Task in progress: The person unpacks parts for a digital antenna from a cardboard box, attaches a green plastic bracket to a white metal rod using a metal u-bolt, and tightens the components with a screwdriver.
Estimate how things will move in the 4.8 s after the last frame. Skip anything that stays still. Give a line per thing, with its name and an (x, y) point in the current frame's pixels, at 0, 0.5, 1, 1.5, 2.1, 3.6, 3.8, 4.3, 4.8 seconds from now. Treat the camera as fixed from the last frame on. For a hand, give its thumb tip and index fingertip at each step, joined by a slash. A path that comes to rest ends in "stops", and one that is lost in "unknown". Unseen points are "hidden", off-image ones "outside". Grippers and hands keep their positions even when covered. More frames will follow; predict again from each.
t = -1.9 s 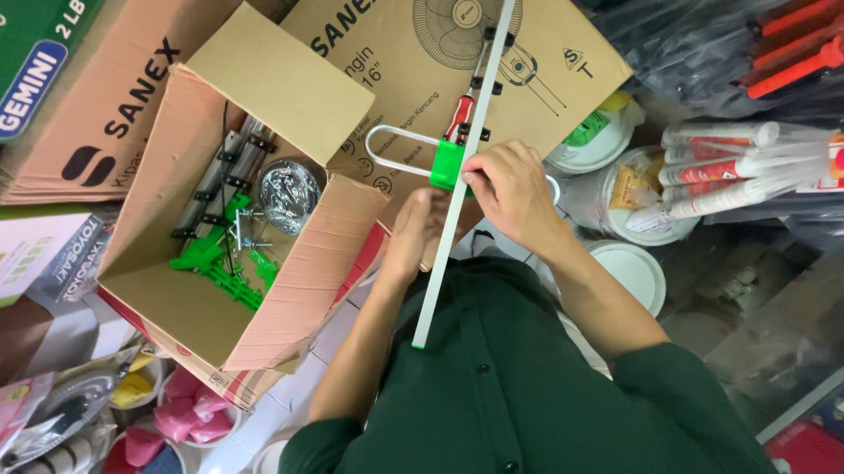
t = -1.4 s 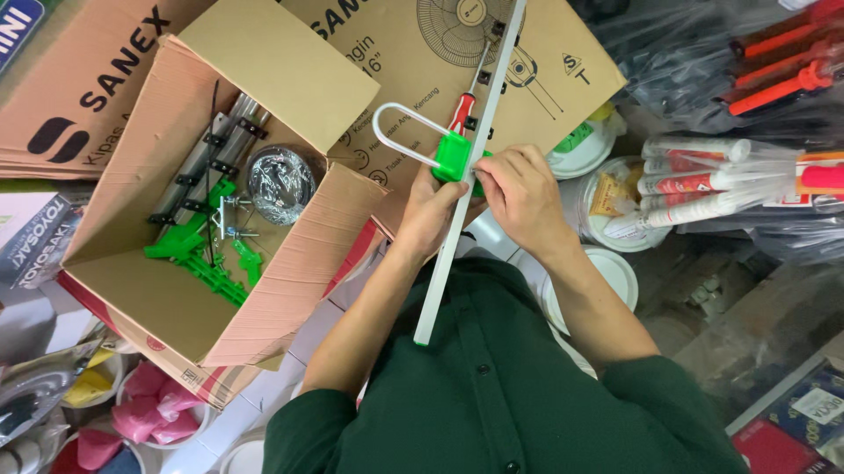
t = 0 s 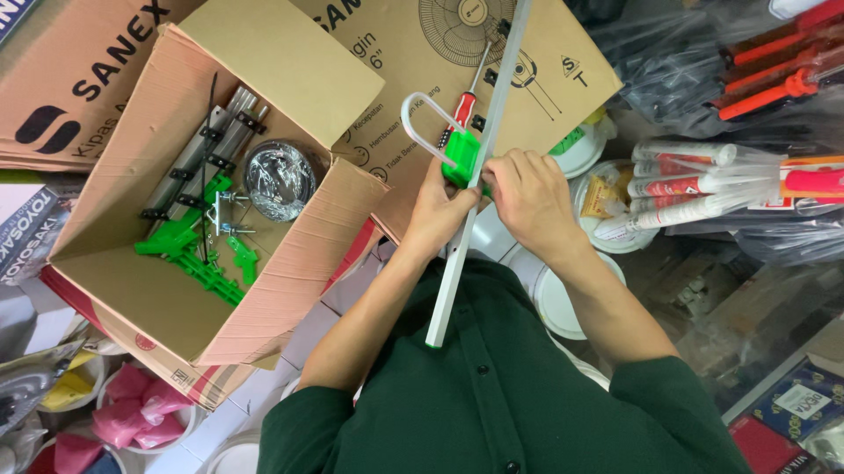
white antenna rod with green bracket and metal loop: (480, 161) (481, 162) (481, 162) (481, 162) (482, 162) (445, 143) (464, 151) (453, 162) (467, 157)
screwdriver with flag-pattern handle: (464, 107) (464, 107) (464, 107) (464, 107) (464, 107) (491, 98) (555, 89) (423, 17) (441, 22)
left hand: (476, 190)/(465, 156) (476, 193)/(466, 158) (476, 192)/(463, 155) (476, 191)/(462, 151) (477, 194)/(460, 155) (435, 165)/(423, 119) (452, 177)/(439, 131) (443, 185)/(428, 146) (461, 169)/(447, 142)
right hand: (488, 180)/(492, 172) (487, 184)/(495, 178) (488, 185)/(499, 181) (488, 185)/(499, 178) (491, 185)/(501, 181) (476, 137)/(487, 116) (548, 102)/(554, 89) (414, 42)/(411, 26) (500, 176)/(510, 138)

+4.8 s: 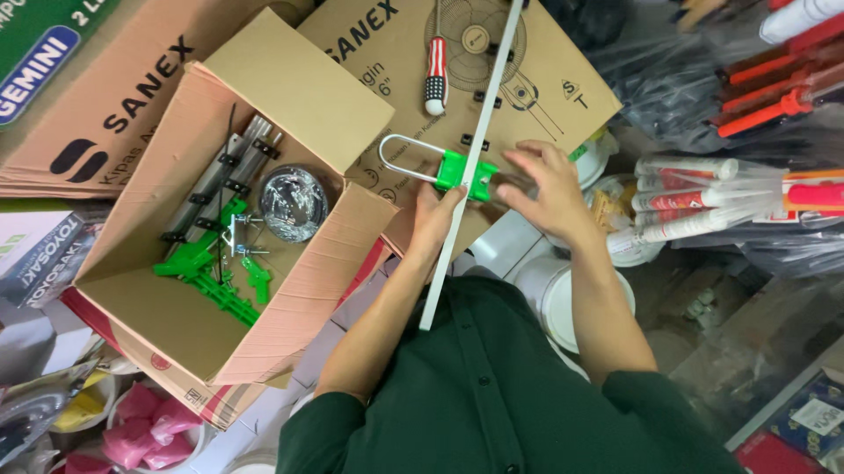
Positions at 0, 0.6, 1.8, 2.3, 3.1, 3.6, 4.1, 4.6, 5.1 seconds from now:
white antenna rod with green bracket and metal loop: (470, 175) (472, 163) (474, 156) (466, 152) (480, 163) (486, 154) stops
aluminium boom with black clips and hinged arm: (207, 186) (207, 186) (207, 186) (207, 186) (207, 186) (207, 186) (207, 186) (207, 186) (223, 205)
left hand: (464, 187)/(450, 162) (469, 214)/(440, 178) (460, 170)/(459, 165) (459, 166)/(456, 162) (476, 176)/(473, 162) (365, 298)/(348, 262) (247, 317)/(228, 295) (207, 290)/(173, 268) (187, 279)/(168, 267)
right hand: (503, 193)/(510, 156) (494, 191)/(500, 151) (498, 189)/(499, 154) (494, 187)/(496, 148) (500, 200)/(500, 163) (436, 234)/(428, 206) (324, 262)/(309, 243) (282, 266)/(246, 233) (274, 228)/(224, 213)

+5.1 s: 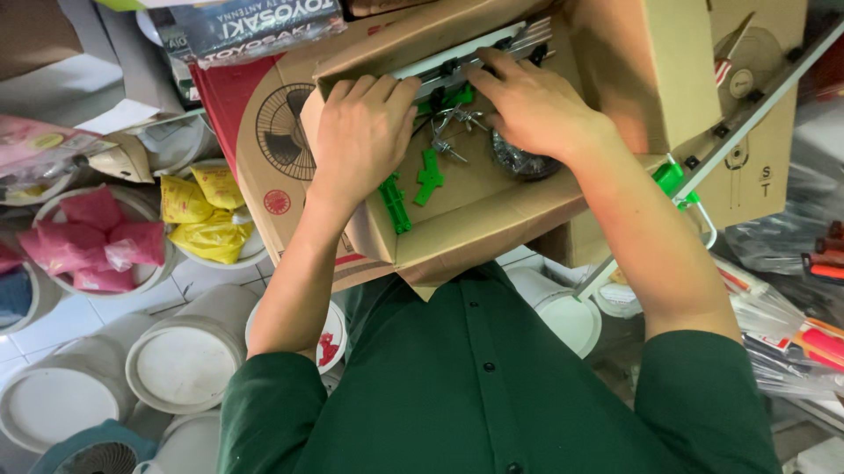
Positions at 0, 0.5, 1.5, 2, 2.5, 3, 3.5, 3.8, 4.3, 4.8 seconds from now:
bundle of thin aluminium tubes: (472, 63) (479, 61) (481, 62) (485, 63) (491, 61) (488, 57) stops
left hand: (410, 110)/(410, 85) (411, 106)/(413, 83) (393, 79)/(403, 62) (392, 97)/(403, 82) (391, 114)/(397, 106) (394, 110)/(398, 102) (394, 108)/(399, 98) (394, 107)/(401, 98) (400, 109)/(407, 98) (402, 106)/(406, 102)
right hand: (495, 120)/(469, 69) (479, 124)/(470, 113) (434, 128)/(412, 103) (430, 119)/(427, 100) (449, 127)/(433, 108) (434, 132)/(426, 115) (434, 189)/(420, 184) (436, 193)/(422, 175) (442, 187)/(417, 143) (431, 204)/(403, 164)

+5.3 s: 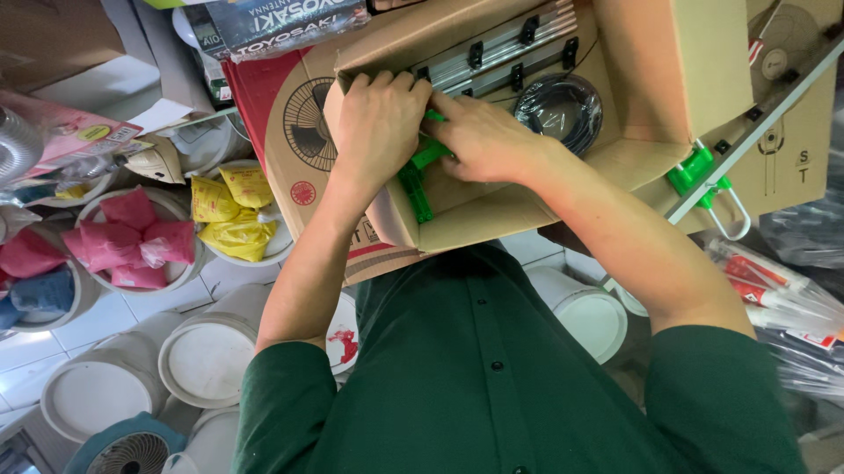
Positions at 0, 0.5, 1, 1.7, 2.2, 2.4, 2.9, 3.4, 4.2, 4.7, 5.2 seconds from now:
aluminium boom with black clips and hinged arm: (476, 54) (502, 40) (486, 56) (482, 58) (480, 62) (477, 63) (485, 65) (496, 69) (503, 64) (516, 49) (507, 61)
bundle of thin aluminium tubes: (501, 50) (534, 34) (505, 58) (486, 71) (479, 77) (466, 76) (462, 83) (463, 59) (459, 67) stops
small green plastic clip: (430, 153) (464, 103) (458, 81) (458, 89) (455, 93) (456, 93) (444, 94) (449, 95) (444, 94) (463, 91) (447, 117)
left hand: (410, 113)/(413, 103) (410, 104)/(414, 93) (429, 96)/(428, 77) (424, 98)/(424, 82) (419, 94)/(425, 83) (420, 96)/(425, 84) (419, 95)/(424, 82) (418, 92)/(424, 81) (413, 92)/(421, 79) (429, 93)/(425, 73) (435, 109)/(436, 91)
right hand: (449, 163)/(431, 131) (472, 121)/(449, 85) (550, 5)/(544, 18) (525, 68)/(515, 42) (507, 63)/(509, 40) (498, 68)/(493, 48) (514, 65)/(509, 51) (493, 79)/(490, 65) (505, 57)/(504, 53) (514, 52)/(510, 40) (502, 61)/(499, 46)

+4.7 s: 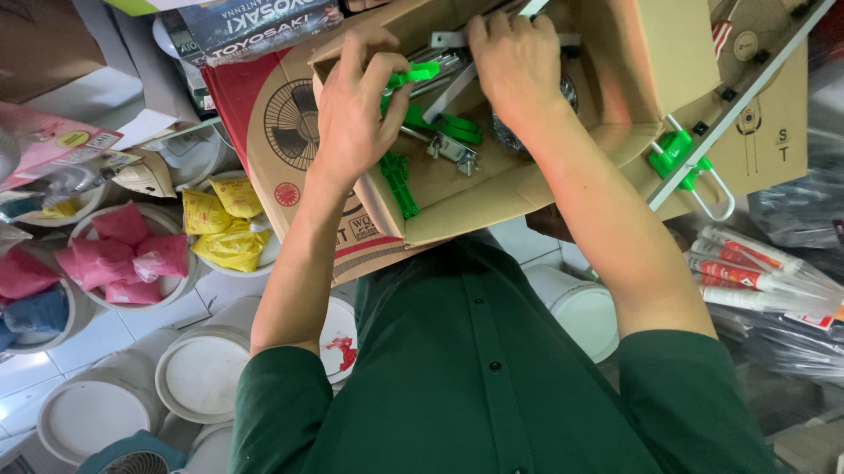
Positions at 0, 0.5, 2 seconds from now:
aluminium boom with black clips and hinged arm: (494, 42) (486, 55) (742, 101)
small green plastic clip: (413, 75) (412, 96) (466, 92)
left hand: (407, 89)/(401, 69) (414, 105)/(414, 87) (458, 104)/(461, 90)
right hand: (492, 46)/(488, 34) (481, 55)/(477, 40) (722, 106)/(742, 98)

